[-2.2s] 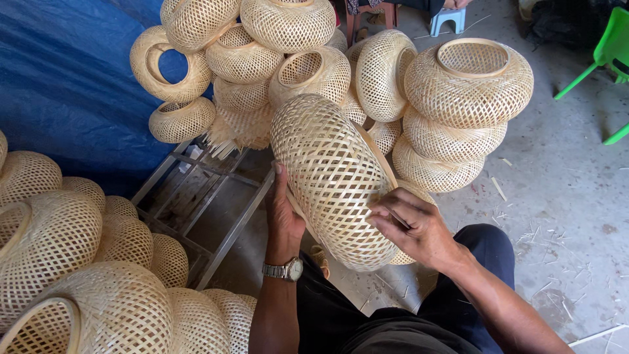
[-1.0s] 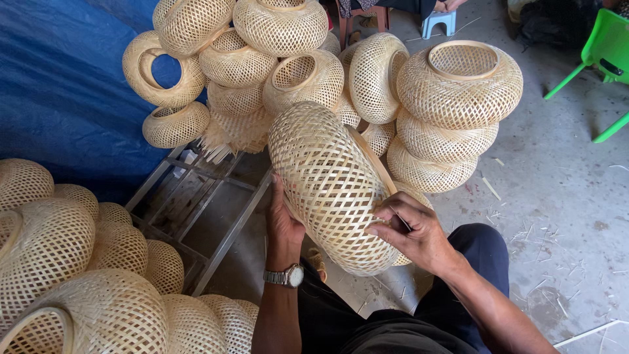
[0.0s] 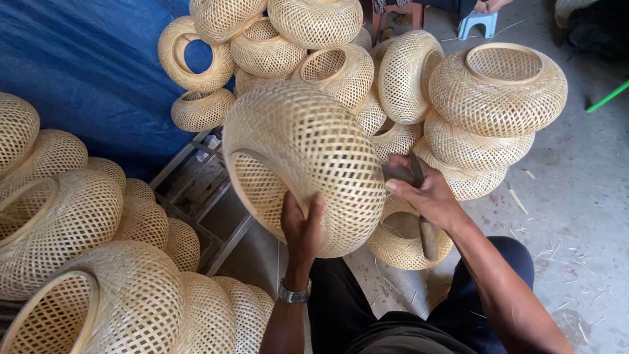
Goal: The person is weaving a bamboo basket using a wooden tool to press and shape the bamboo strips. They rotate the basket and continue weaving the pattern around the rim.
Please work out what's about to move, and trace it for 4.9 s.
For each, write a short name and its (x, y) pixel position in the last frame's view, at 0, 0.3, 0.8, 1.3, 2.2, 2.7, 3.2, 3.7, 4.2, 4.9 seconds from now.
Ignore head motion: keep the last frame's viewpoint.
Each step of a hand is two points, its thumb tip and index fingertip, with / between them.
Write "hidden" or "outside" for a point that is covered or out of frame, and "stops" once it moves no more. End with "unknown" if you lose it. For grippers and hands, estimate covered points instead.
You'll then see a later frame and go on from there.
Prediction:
round woven bamboo basket: (304, 169) (293, 181) (302, 194) (312, 186) (323, 193) (324, 180) (323, 174) (321, 170) (303, 168) (298, 183)
knife with wooden handle: (424, 205) (414, 219) (424, 246) hidden hidden hidden (396, 219) (420, 204) (414, 197) (406, 233)
left hand: (318, 201)/(311, 185) (339, 220)/(331, 209) (272, 230)/(279, 209) (283, 154)/(280, 145) (298, 152)/(297, 141) (287, 149)/(290, 141) (287, 152)/(288, 144) (295, 152)/(295, 139) (308, 170)/(302, 152) (316, 196)/(309, 186)
right hand: (388, 187)/(392, 161) (368, 205)/(375, 148) (374, 239)/(392, 174) (385, 219)/(385, 193) (366, 236)/(357, 215) (368, 223)/(370, 202) (366, 225)/(366, 208) (386, 207)/(387, 190) (374, 183)/(378, 156) (351, 217)/(366, 159)

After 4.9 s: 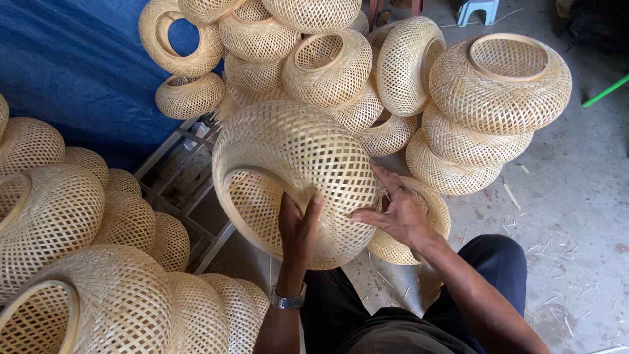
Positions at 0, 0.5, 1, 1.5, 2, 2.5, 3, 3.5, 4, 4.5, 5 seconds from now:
round woven bamboo basket: (296, 184) (308, 185) (312, 189) (308, 192) (309, 195) (314, 192) (290, 177) (301, 197) (323, 198) (347, 198) (379, 189)
knife with wooden handle: (409, 241) (406, 222) (403, 203) (416, 210) (429, 218) (439, 228) (426, 284) (431, 204) (439, 201) (455, 242) (440, 299)
left hand: (315, 199)/(307, 186) (305, 178)/(303, 162) (308, 175)/(312, 162) (306, 184)/(306, 178) (260, 195)/(287, 182) (294, 165)/(299, 149) (329, 181)/(334, 166) (380, 219)/(377, 205) (385, 222)/(372, 196) (362, 176)/(359, 163) (367, 167)/(378, 159)
right hand: (351, 222)/(369, 161) (364, 219)/(357, 205) (368, 222)/(355, 202) (372, 206)/(369, 182) (379, 216)/(381, 154) (402, 218)/(410, 162) (416, 249)/(408, 250) (390, 205)/(399, 161) (394, 200)/(402, 146) (427, 210)/(444, 178) (439, 269)/(428, 267)

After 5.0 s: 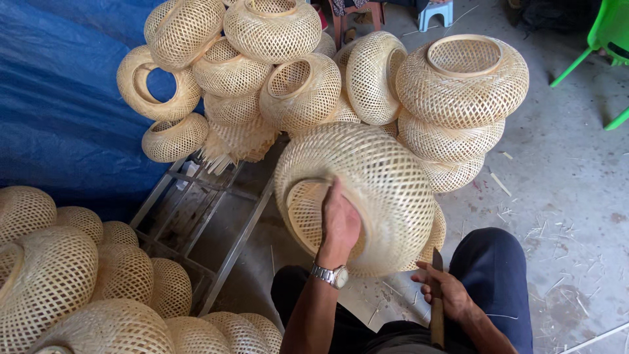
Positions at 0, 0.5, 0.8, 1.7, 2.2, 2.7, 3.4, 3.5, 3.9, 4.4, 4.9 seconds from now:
round woven bamboo basket: (354, 200) (363, 190) (349, 185) (327, 224) (332, 219) stops
knife with wooden handle: (436, 297) (422, 294) (430, 255) (428, 253) (429, 254) (431, 256) (431, 259) stops
left hand: (338, 180)/(349, 171) (293, 206)/(312, 190) (238, 234)/(264, 207) (236, 276)/(244, 259) (315, 242)/(325, 221) (359, 214)/(360, 210) (324, 211)/(316, 191) (344, 209)/(325, 189) (342, 192)/(348, 191) (334, 200)/(335, 187) (328, 209)/(328, 200)
right hand: (431, 267)/(420, 267) (417, 233)/(401, 231) (451, 207)/(419, 199) (413, 250)/(409, 226) (415, 248)/(411, 224) (414, 248)/(413, 220) (415, 250)/(413, 222) (414, 249)/(412, 223) stops

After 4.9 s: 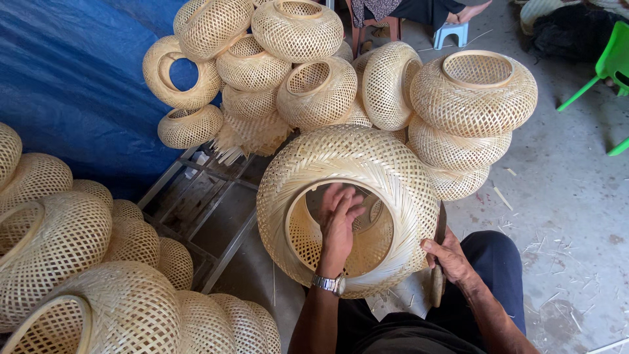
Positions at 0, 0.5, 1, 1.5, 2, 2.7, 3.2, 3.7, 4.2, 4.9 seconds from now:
round woven bamboo basket: (348, 210) (350, 211) (350, 211) (352, 202) (311, 175) (292, 195) (301, 198) (302, 198) (303, 199) (305, 206)
knife with wooden handle: (438, 255) (440, 255) (439, 255) (436, 263) (447, 249) (417, 218) (414, 227) (414, 231) (401, 218) hidden
left hand: (347, 194)/(346, 186) (350, 193)/(350, 187) (340, 202)/(327, 188) (332, 169)/(337, 158) (313, 164)/(314, 148) (328, 204)/(329, 196) (337, 212)/(339, 201) (304, 194)/(308, 196) (323, 197)/(314, 181) (332, 220)/(315, 201)
right hand: (424, 242)/(422, 222) (425, 243)/(423, 224) (425, 244)/(424, 224) (420, 251)/(420, 229) (439, 217)/(426, 214) (379, 212)/(392, 168) (371, 224)/(386, 165) (371, 225)/(386, 166) (368, 227)/(383, 174) (366, 253)/(388, 195)

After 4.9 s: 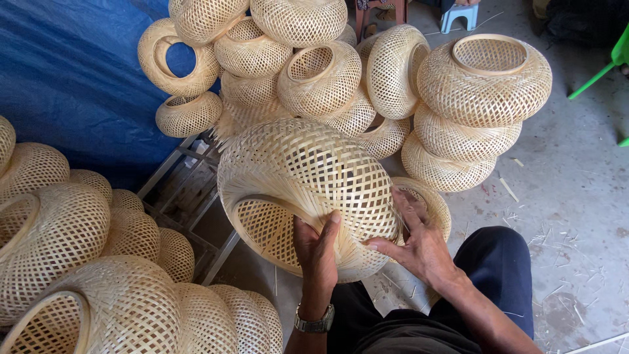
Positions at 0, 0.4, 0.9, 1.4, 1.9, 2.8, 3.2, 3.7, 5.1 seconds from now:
round woven bamboo basket: (308, 200) (306, 198) (307, 196) (306, 195) (303, 191) (299, 184) (298, 186) (298, 191) (296, 193)
knife with wooden handle: hidden hidden hidden (418, 214) (401, 188) (388, 176) (393, 177) (383, 191) (376, 190)
left hand: (335, 215)/(318, 195) (336, 215)/(315, 191) (341, 210)/(321, 188) (348, 205)/(329, 187) (340, 190)/(329, 181) (326, 183)/(317, 168) (327, 188)/(318, 173) (333, 193)/(323, 176) (329, 195)/(321, 177)
right hand: (370, 249)/(394, 190) (372, 246)/(394, 185) (388, 222)/(397, 185) (383, 215)/(381, 198) (370, 200)/(367, 187) (358, 190)/(357, 174) (368, 185)/(366, 175) (361, 201)/(357, 188) (354, 196)/(355, 179)

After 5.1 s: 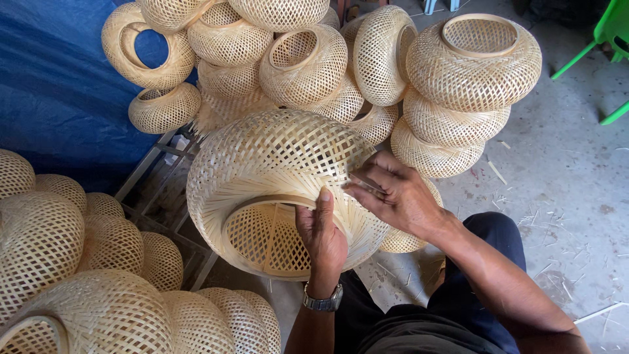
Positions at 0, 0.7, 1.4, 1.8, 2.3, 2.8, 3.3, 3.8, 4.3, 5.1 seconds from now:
knife with wooden handle: (374, 188) (370, 183) (404, 192) (429, 202) (436, 209) (437, 199) (451, 214) (435, 202) (437, 213) (440, 206)
left hand: (324, 195)/(314, 176) (326, 200)/(315, 179) (325, 204)/(315, 186) (327, 201)/(314, 181) (334, 202)/(322, 183) (340, 201)/(326, 180) (347, 200)/(334, 182) (330, 203)/(320, 184) (327, 210)/(321, 191) (323, 213)/(314, 199)
right hand: (352, 196)/(352, 178) (354, 196)/(356, 182) (366, 186)/(364, 148) (381, 203)/(383, 165) (368, 205)/(358, 156) (396, 194)/(362, 168) (395, 212)/(376, 182) (394, 200)/(389, 152) (377, 212)/(357, 175) (383, 212)/(369, 164)

